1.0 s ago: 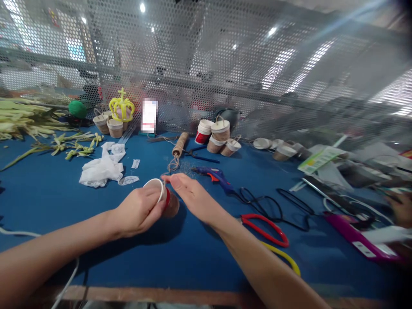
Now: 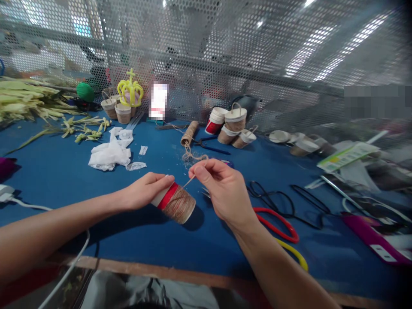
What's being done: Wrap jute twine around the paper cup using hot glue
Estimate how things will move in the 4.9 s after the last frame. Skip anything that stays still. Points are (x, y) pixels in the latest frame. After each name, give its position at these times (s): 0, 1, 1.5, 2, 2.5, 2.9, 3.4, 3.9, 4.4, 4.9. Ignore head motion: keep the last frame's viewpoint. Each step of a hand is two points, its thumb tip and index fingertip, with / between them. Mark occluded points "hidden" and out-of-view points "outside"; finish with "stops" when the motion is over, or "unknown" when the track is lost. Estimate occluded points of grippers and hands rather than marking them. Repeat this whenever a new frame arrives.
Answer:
twine-wrapped red paper cup: (174, 202) (181, 204) (181, 203) (181, 202) (181, 199) (174, 175) (171, 182) (167, 187) (168, 182) (168, 184)
blue hot glue gun: (225, 163) (225, 163) (225, 163) (225, 163) (225, 163) (225, 163) (225, 163) (225, 163) (225, 163) (226, 151)
jute twine strand: (192, 178) (186, 178) (184, 178) (183, 176) (180, 171) (184, 155) stops
left hand: (194, 178)/(189, 195) (192, 187)/(182, 206) (190, 190)/(179, 208) (187, 194)/(175, 211) (188, 194)/(180, 210) (183, 171)/(191, 177) (189, 179)/(189, 182) (188, 174)/(184, 184) (189, 178)/(187, 185) (186, 173)/(186, 185)
right hand: (211, 167)/(209, 174) (201, 170)/(201, 179) (197, 174)/(199, 184) (195, 177)/(197, 185) (197, 170)/(195, 178) (193, 179)/(194, 166) (185, 196)/(183, 171) (183, 200)/(182, 169) (240, 154)/(239, 155) (241, 165)/(242, 164)

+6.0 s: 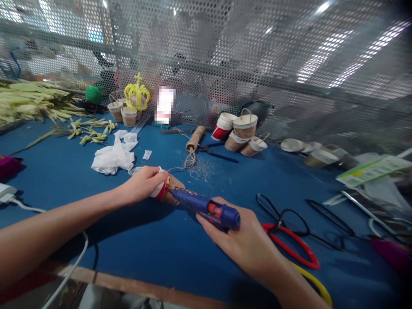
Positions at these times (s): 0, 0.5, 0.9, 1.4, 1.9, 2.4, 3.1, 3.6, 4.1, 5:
blue hot glue gun: (208, 209) (207, 212) (205, 216) (211, 209) (214, 209) (216, 207) (216, 207) (211, 212) (211, 212) (219, 198)
left hand: (188, 176)/(190, 187) (187, 175)/(186, 188) (187, 174)/(187, 187) (188, 176)/(186, 193) (187, 179)/(185, 196) (188, 180)/(185, 196) (187, 181)/(185, 197) (188, 176)/(188, 193) (186, 176)/(187, 192) (186, 184)/(178, 199)
right hand: (216, 215)/(221, 221) (220, 218)/(217, 220) (221, 221)/(215, 221) (221, 214)/(222, 221) (221, 216)/(226, 224) (221, 214)/(227, 225) (221, 214)/(228, 227) (220, 216)/(225, 224) (219, 216)/(224, 225) (222, 208)/(228, 221)

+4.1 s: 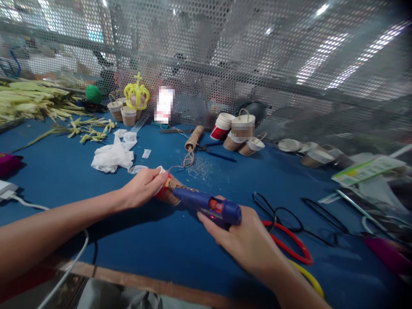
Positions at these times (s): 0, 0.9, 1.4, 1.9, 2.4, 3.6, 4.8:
twine-wrapped red paper cup: (167, 189) (170, 191) (170, 191) (170, 191) (169, 187) (171, 191) (169, 180)
blue hot glue gun: (209, 207) (216, 194) (217, 197) (216, 199) (206, 211) (215, 195) (228, 166)
left hand: (185, 174)/(186, 190) (185, 182)/(177, 196) (185, 182)/(180, 197) (186, 178)/(180, 194) (187, 171)/(188, 188) (187, 180)/(178, 195) (181, 169)/(183, 183)
right hand: (217, 213)/(221, 222) (220, 205)/(226, 218) (220, 208)/(228, 221) (218, 210)/(230, 224) (215, 216)/(216, 222) (219, 204)/(225, 217) (249, 167)/(248, 165)

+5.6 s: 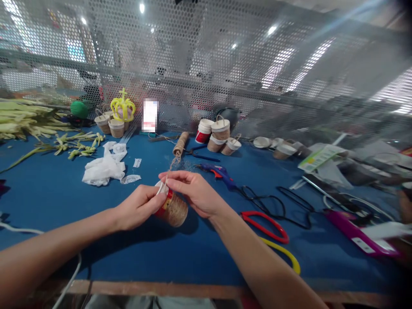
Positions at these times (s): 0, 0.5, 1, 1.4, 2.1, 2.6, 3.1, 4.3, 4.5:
twine-wrapped red paper cup: (171, 206) (166, 202) (168, 206) (170, 208) (170, 207) (161, 188) (165, 185) (165, 190) (163, 192)
jute twine strand: (167, 176) (177, 180) (175, 181) (174, 181) (174, 180) (175, 168) stops
left hand: (183, 195)/(173, 211) (180, 188)/(181, 195) (183, 192)/(182, 200) (182, 195)/(183, 203) (180, 202)/(179, 214) (174, 179)/(179, 185) (177, 180)/(181, 181) (180, 188)/(182, 188) (183, 185)/(181, 190)
right hand: (182, 182)/(180, 181) (193, 178)/(193, 178) (191, 178)/(191, 178) (188, 181)/(189, 183) (186, 188)/(189, 188) (194, 173)/(186, 180) (186, 196)/(188, 177) (187, 205)/(187, 184) (181, 209)/(185, 187)

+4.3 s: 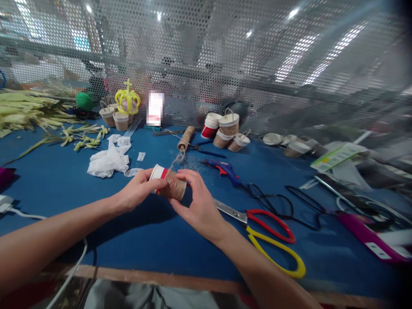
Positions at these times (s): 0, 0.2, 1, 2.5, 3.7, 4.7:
twine-wrapped red paper cup: (168, 184) (167, 186) (179, 238) (170, 201) (164, 191) (162, 185)
blue hot glue gun: (225, 169) (225, 169) (225, 169) (225, 169) (230, 159) (199, 196)
jute twine strand: (176, 160) (176, 160) (182, 170) (169, 167) (172, 159) (172, 159)
left hand: (184, 183)/(186, 183) (187, 180)/(185, 184) (197, 242)/(195, 250) (190, 194)/(178, 205) (181, 177)/(177, 190) (178, 173)/(179, 185)
right hand: (190, 199)/(191, 179) (184, 204)/(189, 182) (198, 135)/(192, 148) (190, 179)/(175, 182) (230, 171)/(235, 177) (207, 203)/(213, 209)

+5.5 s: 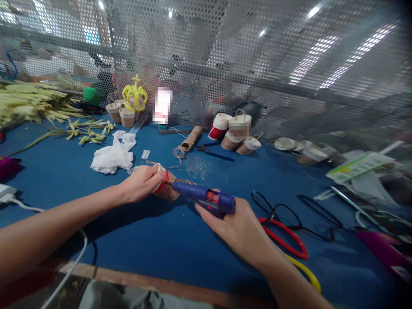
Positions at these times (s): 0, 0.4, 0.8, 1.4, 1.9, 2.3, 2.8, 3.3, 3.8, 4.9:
blue hot glue gun: (206, 197) (207, 196) (209, 195) (210, 191) (212, 191) (212, 193) (211, 193) (207, 199) (204, 202) (208, 197)
left hand: (183, 174)/(181, 189) (183, 175)/(182, 189) (182, 177)/(177, 193) (180, 179)/(171, 194) (179, 181)/(173, 196) (179, 181)/(173, 195) (180, 179)/(176, 196) (180, 178)/(180, 193) (182, 176)/(190, 189) (181, 177)/(183, 192)
right hand: (214, 205)/(219, 213) (214, 205)/(226, 218) (215, 203)/(228, 216) (216, 201)/(230, 216) (216, 202)/(229, 217) (216, 204)/(229, 216) (217, 204)/(231, 218) (216, 207)/(225, 217) (216, 208)/(220, 217) (216, 206)/(225, 217)

